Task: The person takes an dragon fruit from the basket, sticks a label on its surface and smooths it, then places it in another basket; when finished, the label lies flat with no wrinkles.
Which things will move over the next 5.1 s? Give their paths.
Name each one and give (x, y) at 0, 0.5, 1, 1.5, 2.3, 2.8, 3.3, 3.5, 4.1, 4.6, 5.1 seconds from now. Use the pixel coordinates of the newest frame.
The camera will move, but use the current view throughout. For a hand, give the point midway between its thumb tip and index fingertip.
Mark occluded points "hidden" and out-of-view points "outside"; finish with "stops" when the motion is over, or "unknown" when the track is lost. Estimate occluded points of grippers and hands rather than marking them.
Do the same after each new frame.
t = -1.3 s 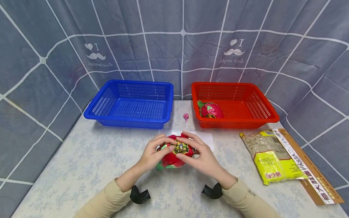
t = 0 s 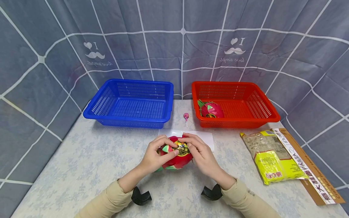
right hand: (181, 142) (179, 144) (179, 144) (178, 146) (182, 150) (183, 147) (179, 149) (179, 149) (180, 148) (179, 148) (181, 155)

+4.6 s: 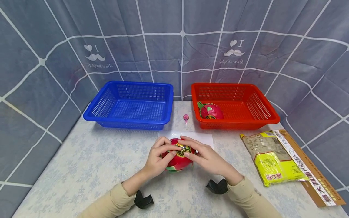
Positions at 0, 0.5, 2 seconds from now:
pink dragon fruit: (178, 155) (178, 157) (235, 99)
black and yellow sticker label: (184, 150) (187, 153) (242, 101)
left hand: (175, 151) (179, 156) (196, 118)
right hand: (179, 149) (181, 156) (241, 99)

